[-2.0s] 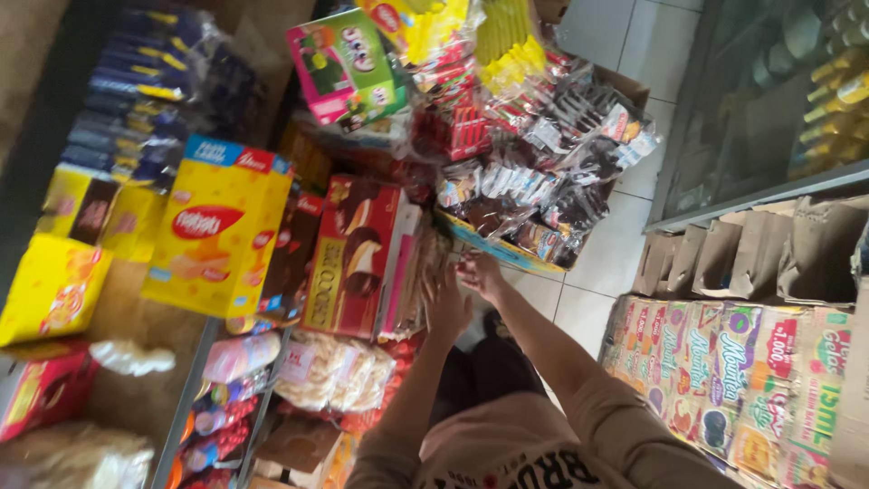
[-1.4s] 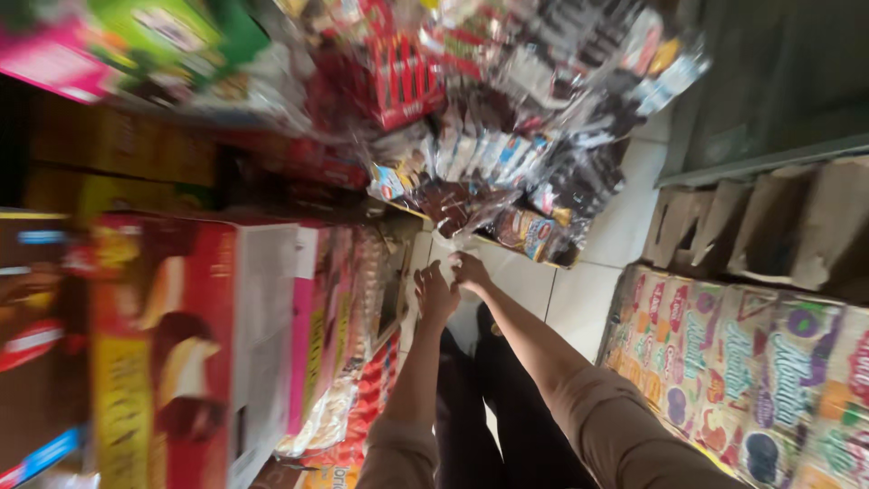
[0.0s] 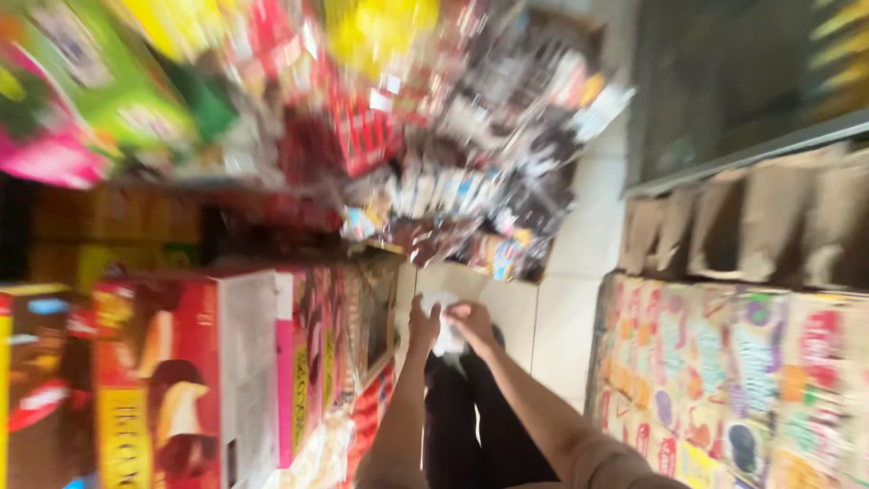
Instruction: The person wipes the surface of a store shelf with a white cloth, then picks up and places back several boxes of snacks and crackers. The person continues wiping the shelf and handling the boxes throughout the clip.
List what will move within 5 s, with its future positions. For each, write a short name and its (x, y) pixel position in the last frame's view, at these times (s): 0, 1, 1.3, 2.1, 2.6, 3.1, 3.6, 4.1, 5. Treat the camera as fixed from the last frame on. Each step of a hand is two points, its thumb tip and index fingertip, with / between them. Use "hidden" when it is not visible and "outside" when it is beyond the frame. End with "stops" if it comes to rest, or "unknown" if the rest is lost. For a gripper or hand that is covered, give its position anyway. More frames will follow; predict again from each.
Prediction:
white cloth: (443, 323) (478, 328) (437, 305) (305, 324) (317, 316) (338, 371) (334, 359) (345, 299) (460, 350)
red Choco Pie box: (183, 380) (424, 368) (427, 375) (397, 360) (401, 352) (411, 348) (421, 335) (426, 341) (367, 429)
left hand: (441, 298)/(419, 286) (465, 339)/(404, 306) (461, 327)/(392, 296) (410, 375)/(305, 388) (413, 378)/(296, 408) (424, 377)/(309, 405) (433, 361)/(330, 369) (451, 365)/(339, 375) (314, 471)/outside
right hand: (443, 315)/(445, 309) (461, 320)/(475, 320) (426, 295)/(431, 284) (327, 357)/(301, 346) (361, 337)/(310, 332) (381, 391)/(338, 409) (379, 395)/(333, 397) (382, 321)/(332, 326) (422, 340)/(408, 329)

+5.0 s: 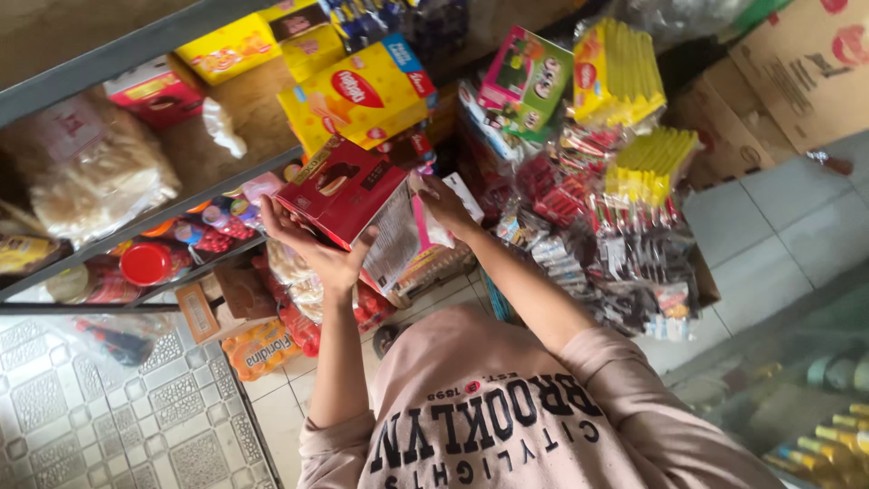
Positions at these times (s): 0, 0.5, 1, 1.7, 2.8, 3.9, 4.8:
white cloth: (434, 224) (400, 245) stops
red Choco Pie box: (349, 201) (130, 277) outside outside outside outside outside
left hand: (374, 228)/(263, 198) (273, 253)/(110, 275) outside outside outside outside outside
right hand: (424, 192)/(421, 174) (323, 307)/(332, 207) (64, 299)/outside outside outside outside outside

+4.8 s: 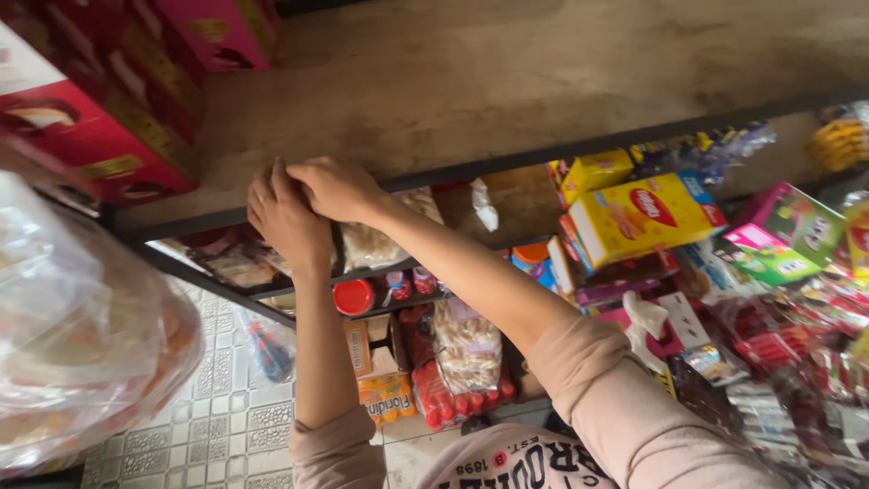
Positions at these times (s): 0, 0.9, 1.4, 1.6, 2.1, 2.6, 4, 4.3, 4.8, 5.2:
white cloth: (644, 326) (658, 297) (616, 302) (667, 295) (596, 314) (630, 276) (650, 302) (631, 275) (650, 295) (634, 272)
left hand: (303, 183)/(277, 158) (611, 277)/(615, 251) (595, 353)/(575, 296) (593, 357)/(573, 296) (593, 352)/(570, 294) (585, 351)/(567, 290) (587, 350)/(574, 292) (585, 351)/(565, 293) stops
right hand: (302, 187)/(289, 176) (643, 280)/(643, 266) (615, 335)/(604, 314) (653, 333)/(652, 307) (586, 345)/(581, 324) (619, 304)/(614, 285) (650, 333)/(636, 314) (622, 307)/(614, 287) (650, 322)/(636, 306) (619, 299)/(613, 285)

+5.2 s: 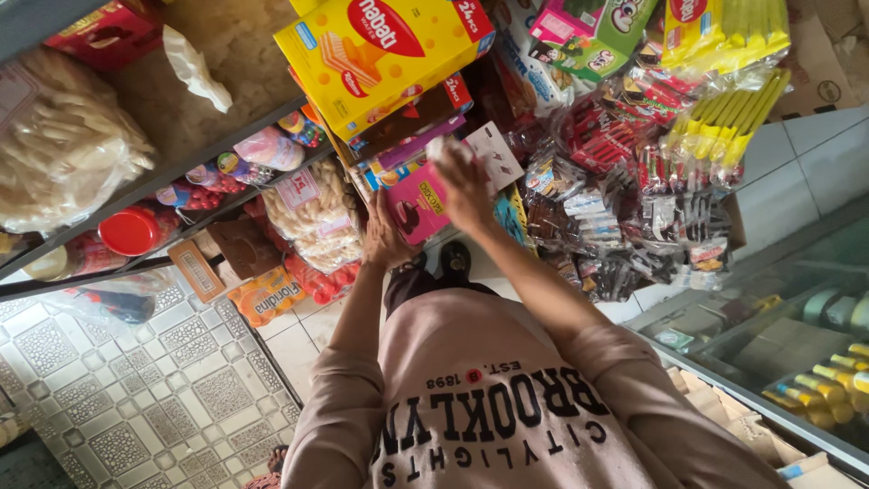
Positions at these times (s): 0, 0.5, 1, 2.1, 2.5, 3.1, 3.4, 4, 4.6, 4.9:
white cloth: (443, 149) (480, 196) (471, 204) (557, 195) (463, 225) (692, 216) (644, 165) (608, 174) (595, 143) (570, 132)
pink Choco Pie box: (443, 189) (457, 189) (493, 204) (512, 191) (524, 181) (535, 216) (520, 212) (524, 218) (545, 224) (532, 204)
left hand: (423, 242)/(377, 188) (435, 242)/(398, 184) (439, 204)/(420, 166) (415, 197)/(460, 188) (418, 188)/(468, 188) (432, 209)/(476, 201) (417, 204)/(444, 185) (468, 271)/(432, 201) (486, 274)/(458, 222) (474, 251)/(454, 185)
right hand: (445, 176)/(432, 164) (489, 219)/(473, 203) (471, 232)/(455, 212) (544, 227)/(539, 201) (461, 258)/(457, 239) (608, 230)/(667, 218) (646, 202)/(650, 168) (596, 202)/(618, 170) (589, 170)/(593, 138) (573, 154)/(577, 132)

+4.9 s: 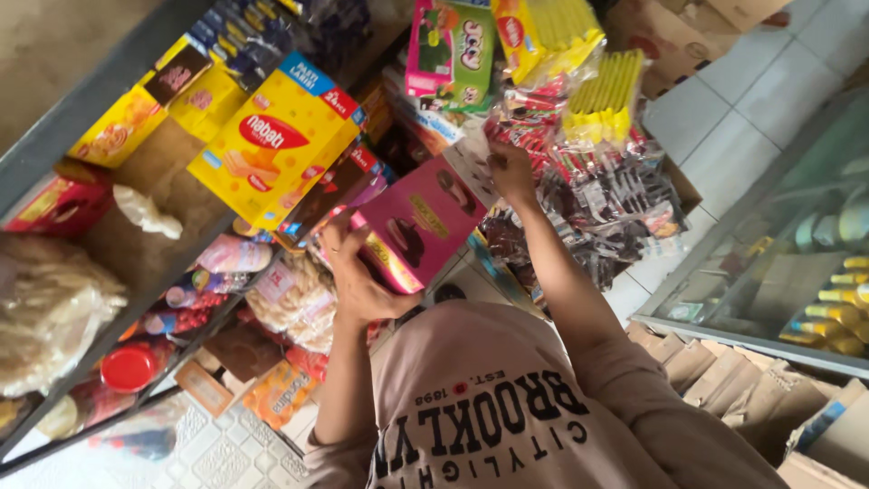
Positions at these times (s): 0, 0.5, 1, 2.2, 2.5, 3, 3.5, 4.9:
white cloth: (478, 143) (426, 270) stops
pink Choco Pie box: (424, 220) (347, 232) (222, 334) outside outside outside outside outside
left hand: (416, 278)/(362, 232) (355, 299)/(261, 289) (236, 412)/(160, 399) outside outside outside outside outside
right hand: (493, 159)/(487, 140) (414, 204)/(411, 196) (405, 163)/(351, 160) outside outside outside outside outside

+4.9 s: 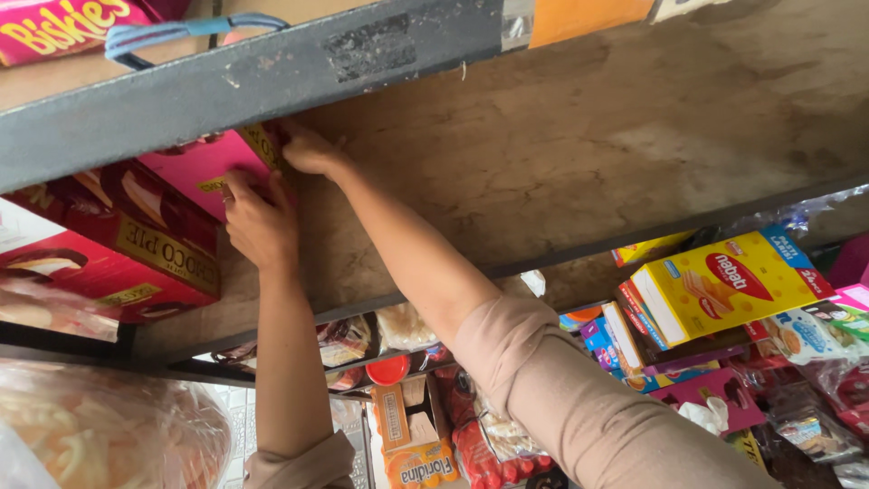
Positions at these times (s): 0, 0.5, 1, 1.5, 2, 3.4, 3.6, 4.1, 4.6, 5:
white cloth: (705, 414) (705, 414) (705, 414) hidden hidden (693, 370) (696, 356) (659, 378) (653, 365) (655, 391)
pink Choco Pie box: (217, 166) (204, 162) (221, 150) (232, 156) (232, 156) hidden hidden hidden hidden hidden
left hand: (275, 173)/(251, 181) (274, 172)/(255, 184) (296, 178)/(288, 190) (371, 221)/(367, 205) (582, 278)/(582, 248) (601, 455)/(608, 417) (599, 455)/(608, 415) (597, 458)/(600, 417) (598, 465)/(601, 419) (601, 457)/(604, 416)
right hand: (284, 144)/(267, 113) (279, 167)/(271, 108) (310, 187)/(300, 175) (387, 232)/(374, 208) (587, 293)/(579, 265) (686, 398)/(676, 368) (673, 386)/(677, 355) (652, 401)/(644, 395) (635, 386)/(637, 365) (654, 431)/(636, 409)

